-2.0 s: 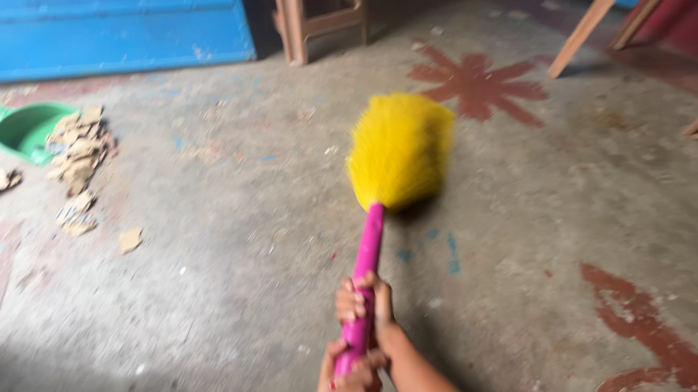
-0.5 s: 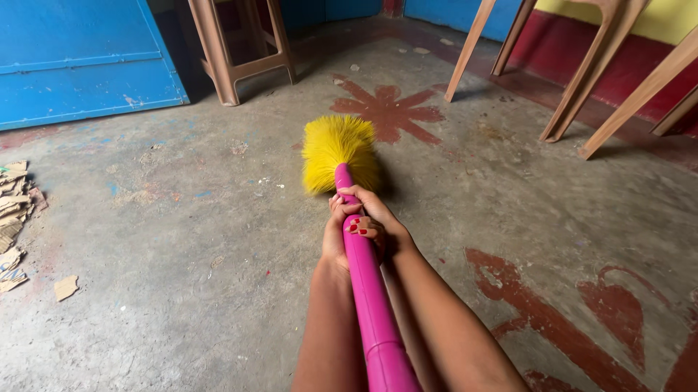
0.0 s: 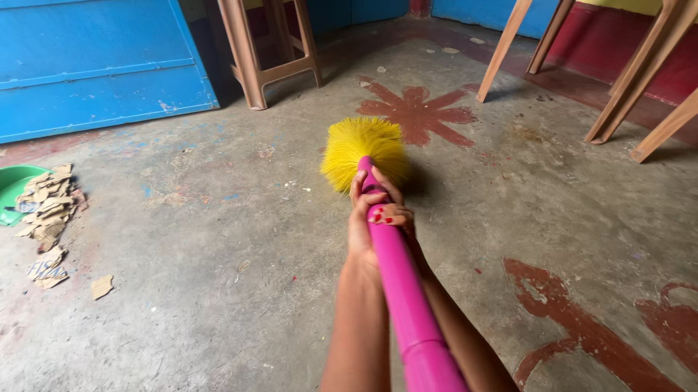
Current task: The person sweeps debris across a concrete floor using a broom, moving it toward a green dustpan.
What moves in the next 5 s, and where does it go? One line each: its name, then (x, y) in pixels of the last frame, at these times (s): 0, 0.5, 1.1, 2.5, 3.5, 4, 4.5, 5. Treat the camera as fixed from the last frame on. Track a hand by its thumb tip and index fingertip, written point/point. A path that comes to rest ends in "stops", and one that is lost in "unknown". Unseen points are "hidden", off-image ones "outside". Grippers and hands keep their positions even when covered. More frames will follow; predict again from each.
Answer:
yellow broom with pink handle: (366, 172) (385, 161) (465, 189) (343, 145) (256, 200) (88, 238) (277, 148) (371, 186)
left hand: (378, 200)/(357, 183) (398, 195)/(397, 214) (471, 228)/(467, 250) (351, 191)/(357, 212) (269, 241)/(269, 266) (92, 302)/(115, 318) (292, 199)/(302, 218) (384, 228)/(383, 251)
right hand: (385, 202)/(377, 178) (387, 174)/(393, 179) (464, 205)/(468, 213) (353, 166)/(358, 174) (270, 219)/(277, 225) (109, 269)/(122, 273) (293, 176)/(298, 181) (379, 206)/(382, 212)

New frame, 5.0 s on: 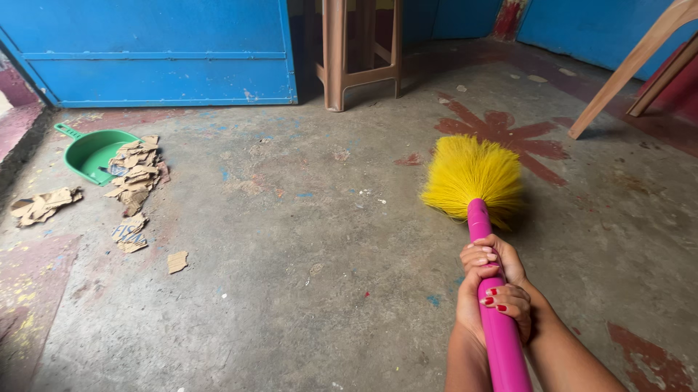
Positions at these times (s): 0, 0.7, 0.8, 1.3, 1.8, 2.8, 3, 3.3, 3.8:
yellow broom with pink handle: (479, 218) (242, 218) (232, 211) (407, 162) (606, 225) (238, 218) (215, 196) (316, 163) (538, 210)
left hand: (492, 268)/(486, 294) (243, 274)/(258, 293) (234, 269)/(250, 289) (415, 227)/(426, 250) (623, 284)/(615, 313) (241, 274)/(257, 292) (230, 272)/(249, 292) (332, 249)/(348, 272) (556, 271)/(562, 295)
right hand: (480, 239)/(482, 246) (247, 244)/(257, 251) (237, 239)/(245, 245) (409, 195)/(413, 203) (609, 252)/(603, 255) (247, 243)/(260, 249) (231, 234)/(243, 239) (323, 208)/(327, 215) (534, 237)/(539, 244)

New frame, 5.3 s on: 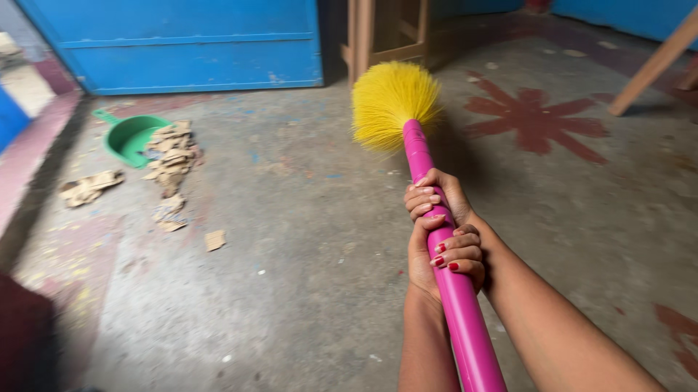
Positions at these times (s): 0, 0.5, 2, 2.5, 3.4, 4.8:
yellow broom with pink handle: (417, 147) (635, 193) (594, 122) outside (459, 134) (471, 143)
left hand: (437, 213)/(448, 233) (654, 256)/(659, 280) (584, 189)/(593, 212) outside (454, 179)/(464, 196) (477, 187)/(481, 204)
right hand: (421, 181)/(423, 187) (633, 221)/(633, 229) (553, 159)/(562, 170) outside/(694, 218) (448, 162)/(452, 170) (467, 167)/(466, 174)

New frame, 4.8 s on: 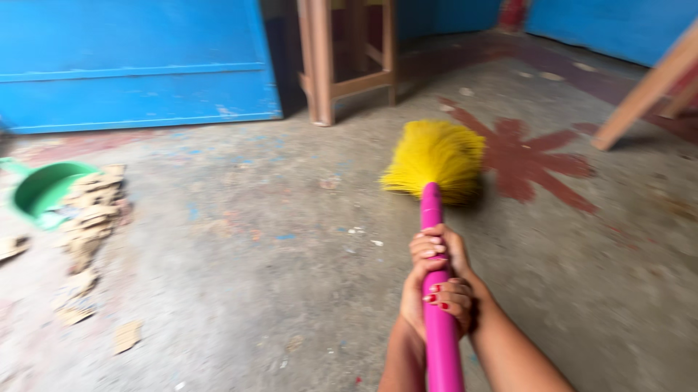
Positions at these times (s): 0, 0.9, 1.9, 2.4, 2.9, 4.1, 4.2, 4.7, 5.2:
yellow broom with pink handle: (432, 205) (599, 196) (301, 198) (503, 174) (506, 215) (514, 177) (558, 191) (489, 218) (323, 195)
left hand: (438, 260)/(443, 281) (621, 269)/(621, 294) (314, 263)/(325, 285) (525, 241)/(525, 267) (531, 271)/(524, 290) (532, 243)/(538, 267) (584, 266)/(570, 288) (502, 267)/(492, 288) (322, 252)/(331, 274)
right hand: (429, 228)/(429, 235) (599, 226)/(592, 233) (306, 231)/(311, 239) (509, 202)/(510, 209) (510, 235)/(509, 243) (518, 205)/(514, 211) (565, 218)/(559, 224) (491, 234)/(494, 243) (320, 220)/(328, 228)

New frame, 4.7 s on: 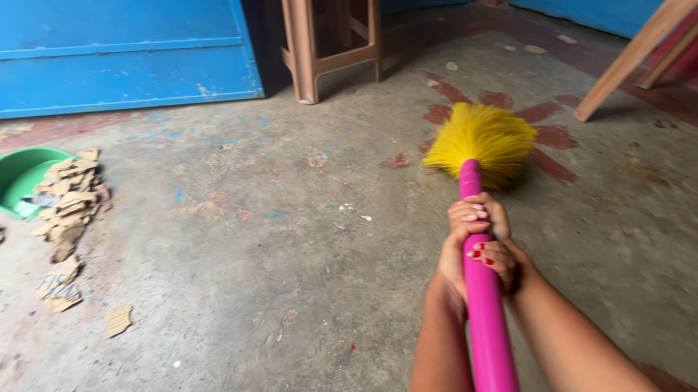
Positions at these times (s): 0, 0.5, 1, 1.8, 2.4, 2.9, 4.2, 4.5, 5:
yellow broom with pink handle: (470, 180) (306, 162) (493, 110) (429, 158) (322, 157) (326, 162) (261, 185) (226, 187) (214, 148)
left hand: (482, 225)/(473, 246) (307, 218)/(318, 239) (497, 170)/(502, 194) (427, 202)/(435, 219) (324, 206)/(338, 218) (342, 203)/(352, 218) (277, 230)/(291, 247) (246, 235)/(262, 250) (253, 204)/(271, 223)
right hand: (472, 196)/(475, 204) (305, 189)/(313, 196) (488, 139)/(489, 149) (426, 181)/(430, 190) (318, 187)/(324, 194) (329, 185)/(335, 192) (271, 207)/(277, 213) (238, 208)/(248, 215) (240, 176)/(246, 183)

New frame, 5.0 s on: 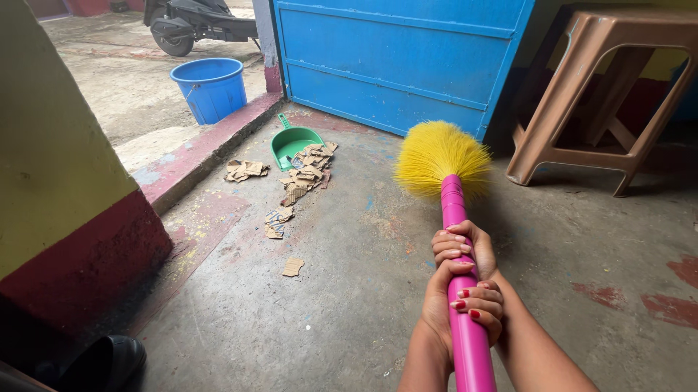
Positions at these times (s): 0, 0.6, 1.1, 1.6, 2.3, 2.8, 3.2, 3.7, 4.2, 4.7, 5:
yellow broom with pink handle: (453, 198) (449, 237) (447, 210) (519, 244) (407, 224) (451, 224) (444, 231) (438, 226) (439, 213) (430, 203) (438, 204)
left hand: (464, 259)/(470, 284) (453, 292)/(461, 311) (457, 271)/(464, 293) (530, 300)/(535, 324) (407, 280)/(413, 302) (458, 280)/(462, 304) (446, 283)/(451, 304) (439, 285)/(449, 304) (439, 272)/(449, 288) (429, 263)/(445, 276) (453, 261)/(467, 275)
right hand: (453, 227)/(454, 235) (445, 261)/(446, 269) (446, 240)/(444, 246) (515, 271)/(519, 279) (403, 253)/(403, 260) (455, 251)/(454, 258) (446, 257)/(447, 264) (432, 257)/(435, 265) (431, 246)/(432, 254) (420, 237)/(425, 243) (431, 234)/(433, 240)

